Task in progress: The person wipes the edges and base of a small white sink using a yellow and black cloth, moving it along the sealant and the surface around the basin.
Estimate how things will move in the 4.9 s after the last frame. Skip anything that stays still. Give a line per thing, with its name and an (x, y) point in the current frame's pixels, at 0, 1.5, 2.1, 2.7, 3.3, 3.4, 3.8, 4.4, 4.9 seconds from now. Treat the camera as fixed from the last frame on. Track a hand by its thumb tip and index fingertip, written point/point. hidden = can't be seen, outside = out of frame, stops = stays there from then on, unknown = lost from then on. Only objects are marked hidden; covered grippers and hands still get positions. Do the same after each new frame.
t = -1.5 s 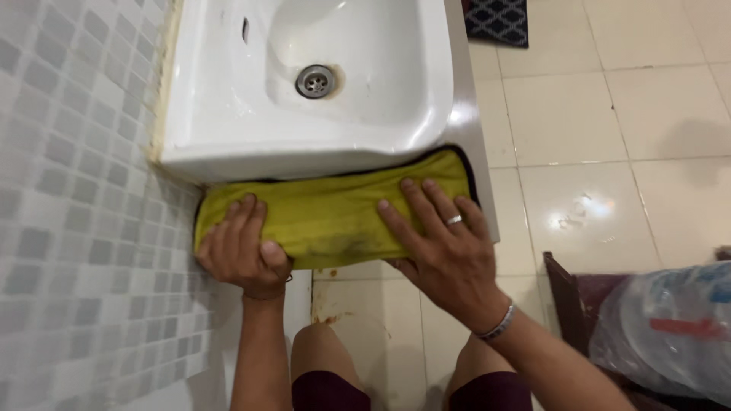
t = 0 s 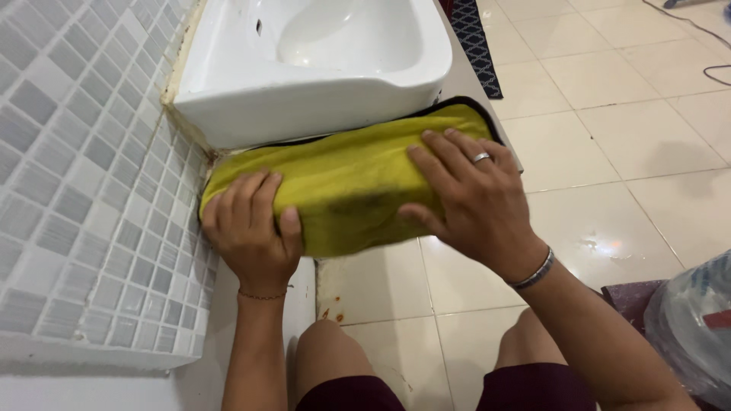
yellow cloth with black trim: (343, 185) (366, 193) (354, 185) (334, 192) (440, 176) (463, 185) (463, 178) (313, 186) (291, 186)
left hand: (292, 206)/(277, 176) (341, 173)/(328, 151) (325, 170)/(310, 157) (303, 186)/(285, 153) (416, 175)/(401, 137) (454, 166)/(439, 134) (454, 168)/(445, 156) (252, 202)/(255, 183) (256, 213)/(249, 183)
right hand: (393, 210)/(412, 149) (382, 217)/(397, 167) (352, 222)/(368, 166) (348, 202)/(330, 164) (490, 169)/(493, 151) (502, 162)/(501, 152) (475, 172)/(487, 161) (335, 229)/(340, 161) (316, 200)/(307, 159)

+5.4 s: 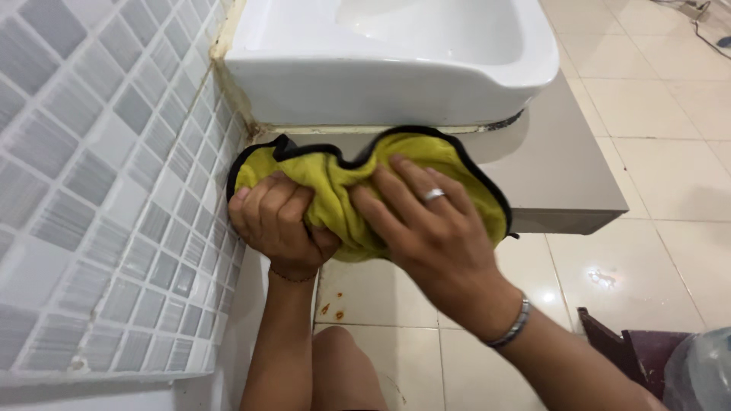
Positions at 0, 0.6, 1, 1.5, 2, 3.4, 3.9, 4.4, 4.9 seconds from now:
yellow cloth with black trim: (354, 196) (405, 173) (413, 167) (459, 184) (527, 199) (521, 179) (526, 170) (575, 183) (576, 155)
left hand: (322, 215)/(307, 187) (339, 211)/(328, 172) (347, 180)/(353, 147) (425, 214)/(405, 140) (522, 197)/(507, 155) (521, 185)/(510, 142) (541, 210)/(513, 158) (599, 250)/(574, 194) (628, 154)/(571, 103)
right hand: (385, 218)/(365, 186) (449, 204)/(469, 147) (472, 177)/(465, 158) (491, 209)/(522, 141) (561, 203)/(558, 163) (553, 147)/(535, 116) (537, 157)/(521, 126) (606, 178)/(588, 146) (587, 163)/(557, 155)

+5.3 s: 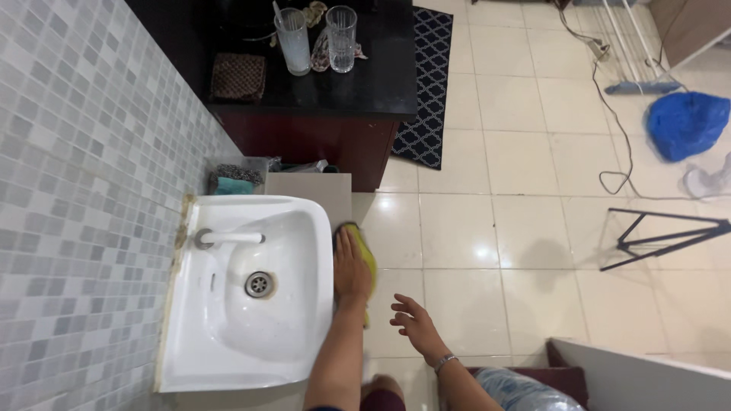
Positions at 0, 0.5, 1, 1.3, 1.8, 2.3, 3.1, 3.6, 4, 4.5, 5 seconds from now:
yellow cloth with black trim: (358, 260) (346, 168) (348, 177) (355, 172) (383, 138) (452, 212) outside outside outside outside (290, 406)
left hand: (359, 257)/(346, 231) (344, 165)/(316, 164) (330, 162)/(302, 169) (344, 171)/(326, 168) (415, 158)/(395, 157) (461, 220)/(445, 220) outside outside outside outside outside/(284, 403)
right hand: (399, 315)/(397, 296) (423, 226)/(417, 222) (422, 162)/(412, 159) (395, 144)/(383, 145) (414, 153)/(386, 153) (464, 204)/(440, 207) outside (362, 394)/(358, 386) (350, 406)/(349, 396) outside/(358, 407) outside

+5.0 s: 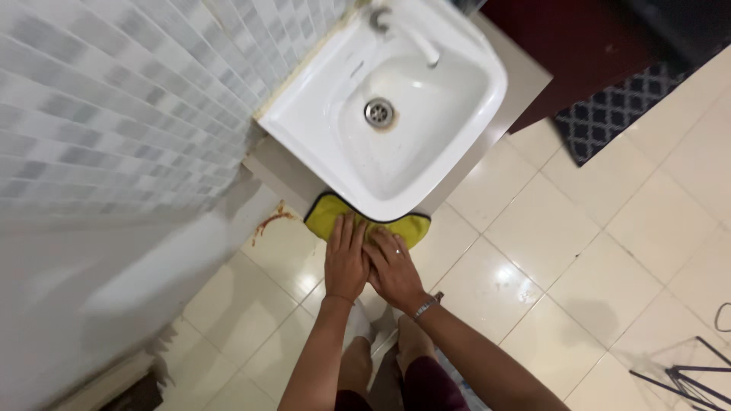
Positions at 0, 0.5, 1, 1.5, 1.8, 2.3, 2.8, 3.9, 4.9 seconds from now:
yellow cloth with black trim: (365, 226) (364, 230) (362, 250) (373, 268) (368, 259) (332, 201) (322, 188) (351, 244) (309, 178)
left hand: (365, 245)/(362, 219) (366, 238)/(362, 212) (362, 256)/(363, 232) (370, 268)/(369, 244) (347, 243)/(345, 217) (314, 166)/(305, 141) (302, 153)/(294, 130) (327, 216)/(314, 190) (322, 273)/(322, 262)
right hand: (367, 267)/(364, 241) (374, 263)/(370, 233) (372, 277)/(367, 254) (378, 295)/(375, 274) (359, 287)/(356, 259) (321, 230)/(324, 185) (308, 213)/(312, 168) (354, 269)/(341, 241) (308, 191)/(290, 154)

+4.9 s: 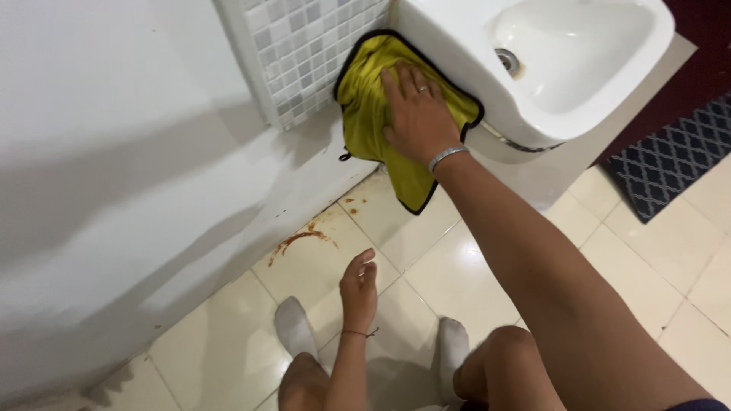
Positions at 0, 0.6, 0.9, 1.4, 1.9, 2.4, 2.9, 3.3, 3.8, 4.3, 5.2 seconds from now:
yellow cloth with black trim: (400, 108) (451, 186) (485, 214) (417, 136) (393, 117) (412, 141) (467, 188) (396, 115) (411, 139) (490, 221) (421, 158)
left hand: (370, 264)/(371, 251) (396, 292)/(400, 275) (479, 221)/(465, 183) (456, 117)/(425, 84) (422, 87)/(391, 60) (449, 130)/(418, 94) (499, 183)/(472, 140) (425, 91)/(400, 64) (447, 125)/(415, 89) (497, 192)/(467, 154) (420, 172)/(382, 172)
right hand: (391, 129)/(388, 69) (431, 207)/(451, 155) (569, 149)/(566, 141) (539, 123)/(541, 142) (535, 117)/(537, 138) (536, 113)/(537, 135) (536, 112)/(534, 133) stops

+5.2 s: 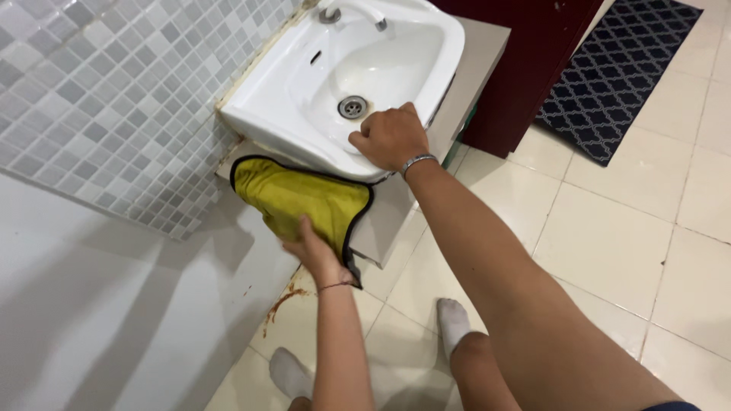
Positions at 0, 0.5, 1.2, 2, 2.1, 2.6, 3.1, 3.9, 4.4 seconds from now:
yellow cloth with black trim: (308, 205) (278, 194) (280, 186) (327, 220) (314, 208) (276, 186) (292, 192) (321, 210) (282, 193)
left hand: (304, 220)/(288, 229) (275, 171)/(282, 172) (301, 169)/(276, 148) (358, 199)/(320, 175) (341, 186)/(302, 164) (309, 171)/(266, 147) (335, 182)/(284, 154) (352, 187)/(309, 167) (300, 171)/(278, 160)

